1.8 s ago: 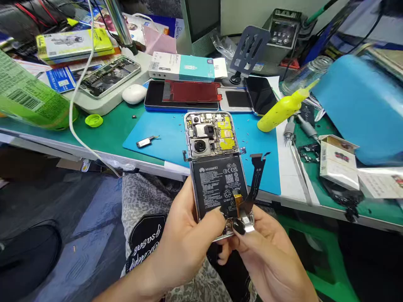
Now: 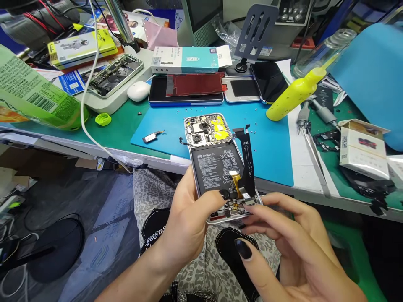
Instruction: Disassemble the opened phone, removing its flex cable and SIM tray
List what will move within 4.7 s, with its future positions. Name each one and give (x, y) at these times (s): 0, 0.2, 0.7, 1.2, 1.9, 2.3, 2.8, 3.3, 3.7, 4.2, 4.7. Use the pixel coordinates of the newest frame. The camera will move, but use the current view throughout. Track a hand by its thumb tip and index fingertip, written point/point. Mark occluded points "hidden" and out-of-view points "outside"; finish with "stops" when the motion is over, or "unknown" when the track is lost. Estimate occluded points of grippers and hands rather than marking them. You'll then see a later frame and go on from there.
opened Huawei phone: (217, 166) (215, 164) (219, 163) (227, 167) (227, 167) (226, 167) (227, 167) (229, 168) (228, 170) stops
short orange flex cable: (237, 185) (239, 186) (244, 190) (247, 196) (254, 197) (250, 195) (249, 197) (251, 200) (246, 199) (246, 198) (242, 195)
left hand: (230, 188)/(229, 167) (239, 196)/(230, 175) (252, 206)/(239, 180) (268, 213)/(245, 179) (253, 219)/(244, 189) (251, 216)/(243, 191) (257, 214)/(240, 181) unknown

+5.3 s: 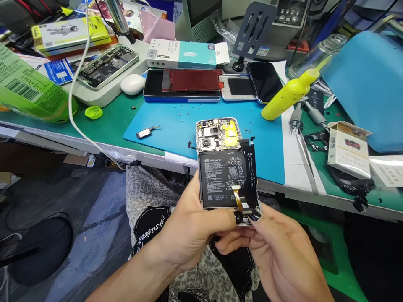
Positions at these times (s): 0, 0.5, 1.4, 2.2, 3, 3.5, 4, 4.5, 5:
opened Huawei phone: (224, 168) (220, 164) (228, 176) (230, 182) (229, 186) (230, 188) (237, 191) (237, 193) (241, 194)
short orange flex cable: (237, 198) (234, 193) (238, 212) hidden hidden (231, 234) hidden hidden hidden
left hand: (255, 218)/(238, 178) (249, 201)/(234, 164) (250, 215)/(244, 164) (265, 217)/(246, 172) (267, 209)/(249, 178) (259, 209)/(243, 191) (265, 235)/(253, 191) (258, 227)/(250, 199) (279, 259)/(262, 188)
right hand: (240, 205)/(227, 219) (265, 198)/(254, 193) (279, 159)/(259, 146) (272, 169)/(263, 153) (250, 177)/(248, 159) (263, 175)/(254, 159) (255, 173)/(251, 164) (248, 175)/(248, 166) (253, 178)/(248, 155)

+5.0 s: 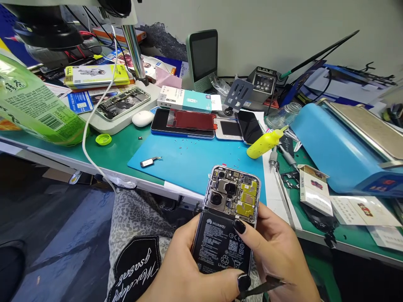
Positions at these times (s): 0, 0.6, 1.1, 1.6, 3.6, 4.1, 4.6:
opened Huawei phone: (227, 230) (231, 237) (235, 238) (228, 230) (232, 260) (232, 269) (230, 262)
left hand: (256, 293)/(244, 225) (256, 297)/(237, 229) unknown
right hand: (237, 216)/(234, 194) (244, 227)/(237, 201) (248, 226)/(241, 203) (238, 232)/(229, 205) unknown

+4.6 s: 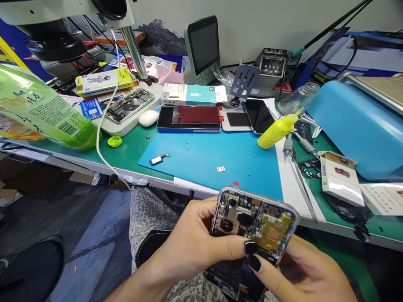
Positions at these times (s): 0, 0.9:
opened Huawei phone: (244, 254) (233, 246)

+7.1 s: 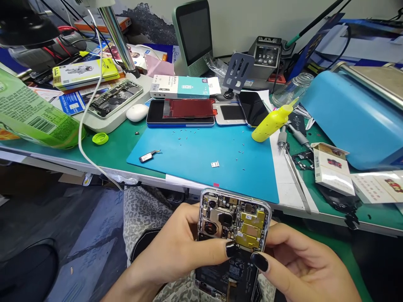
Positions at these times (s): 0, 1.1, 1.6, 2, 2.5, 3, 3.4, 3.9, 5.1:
opened Huawei phone: (230, 257) (230, 226) (228, 223) (239, 206) (237, 206) (244, 206) (251, 204) stops
short orange flex cable: (230, 289) (232, 261) (231, 257) (224, 244) (216, 273) (215, 272) hidden hidden hidden
left hand: (251, 260)/(257, 228) (224, 256)/(209, 199) (220, 273)/(223, 248) (216, 256)/(223, 240) (219, 261)/(221, 263) (209, 249)/(224, 254) (216, 249)/(228, 250) (212, 243)/(226, 245) (185, 172)/(192, 165)
right hand: (250, 245)/(254, 245) (244, 253)/(227, 216) (242, 239)/(231, 217) (242, 233)/(238, 211) (247, 226)/(240, 207) (245, 227)/(240, 209) (247, 228)/(243, 211) (246, 228)/(242, 212) (255, 225)/(248, 206)

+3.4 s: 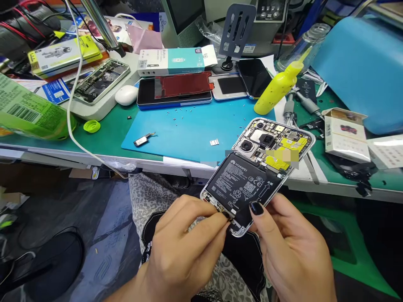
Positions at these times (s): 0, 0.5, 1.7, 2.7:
opened Huawei phone: (255, 176) (255, 177) (255, 175) (270, 174)
left hand: (220, 222)/(232, 222) (215, 217)/(230, 217) (184, 151)/(190, 143) (231, 223)/(226, 192)
right hand: (252, 200)/(247, 184) (250, 200)/(246, 186) (260, 197)/(252, 179) (246, 217)/(255, 182)

